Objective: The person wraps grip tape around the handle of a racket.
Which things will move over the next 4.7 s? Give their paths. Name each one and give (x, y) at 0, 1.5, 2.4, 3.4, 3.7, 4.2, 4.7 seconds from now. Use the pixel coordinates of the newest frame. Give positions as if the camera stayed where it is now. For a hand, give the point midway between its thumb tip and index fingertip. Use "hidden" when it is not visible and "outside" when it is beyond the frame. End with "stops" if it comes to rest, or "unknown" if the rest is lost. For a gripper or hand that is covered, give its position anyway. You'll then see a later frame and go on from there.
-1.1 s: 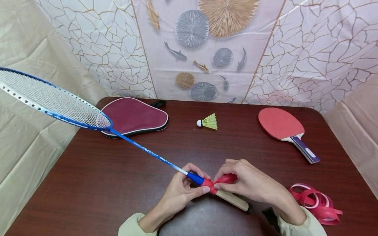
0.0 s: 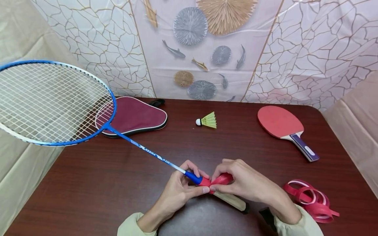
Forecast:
blue and white badminton racket: (115, 131) (105, 139) (112, 136) (115, 123) (122, 115) (117, 104) (132, 84)
red grip tape: (222, 180) (223, 182) (225, 181) (221, 181) (217, 182) (213, 179) (213, 183)
left hand: (207, 182) (207, 182) (207, 182) (205, 176) (203, 171) (197, 166) (202, 168)
right hand: (215, 187) (216, 188) (218, 189) (215, 184) (212, 182) (208, 180) (205, 183)

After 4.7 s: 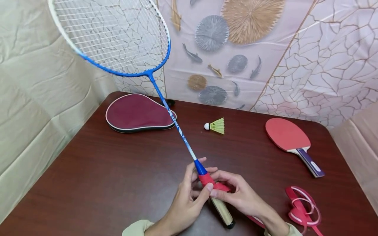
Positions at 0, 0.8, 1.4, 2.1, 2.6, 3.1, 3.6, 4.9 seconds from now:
blue and white badminton racket: (154, 82) (151, 91) (142, 99) (139, 98) (150, 90) (146, 96) (142, 101) (146, 98)
red grip tape: (220, 187) (225, 188) (230, 187) (229, 187) (230, 189) stops
right hand: (212, 186) (216, 191) (222, 187) (222, 185) (222, 186) (222, 188) (223, 188) (224, 191)

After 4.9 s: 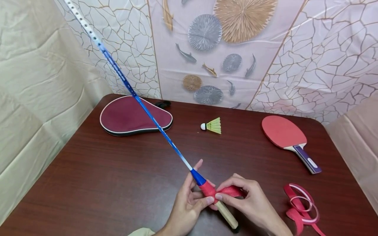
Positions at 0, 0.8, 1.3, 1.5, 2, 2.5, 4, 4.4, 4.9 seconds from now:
blue and white badminton racket: (139, 101) (137, 112) (136, 113) (132, 114) (131, 111) (127, 115) (131, 116) (129, 118) (126, 119)
left hand: (211, 178) (215, 184) (213, 184) (213, 184) (216, 191) stops

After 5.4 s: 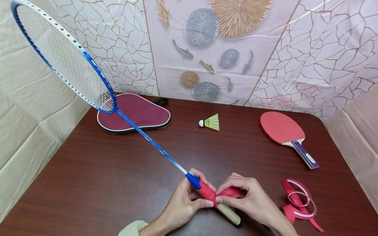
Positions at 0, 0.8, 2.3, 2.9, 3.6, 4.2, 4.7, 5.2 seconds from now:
left hand: (214, 190) (215, 192) (214, 185) (211, 182) (213, 182) stops

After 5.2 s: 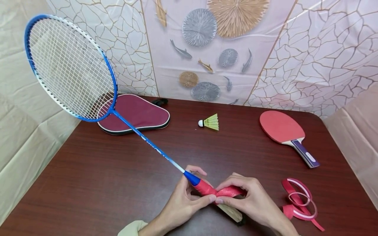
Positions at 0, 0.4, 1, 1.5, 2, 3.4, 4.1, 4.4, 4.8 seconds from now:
blue and white badminton racket: (119, 116) (113, 118) (110, 117) (106, 122) (101, 129) (102, 117) (103, 122) (96, 133) (93, 141)

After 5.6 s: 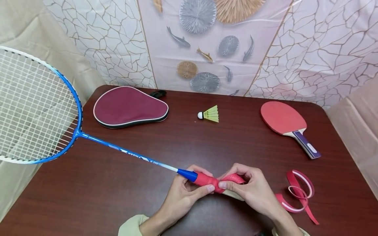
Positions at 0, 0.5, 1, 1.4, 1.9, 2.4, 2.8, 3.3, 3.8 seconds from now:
blue and white badminton racket: (87, 136) (89, 133) (89, 129) (80, 142) (68, 148) (68, 159) (68, 161) (73, 158) (68, 160)

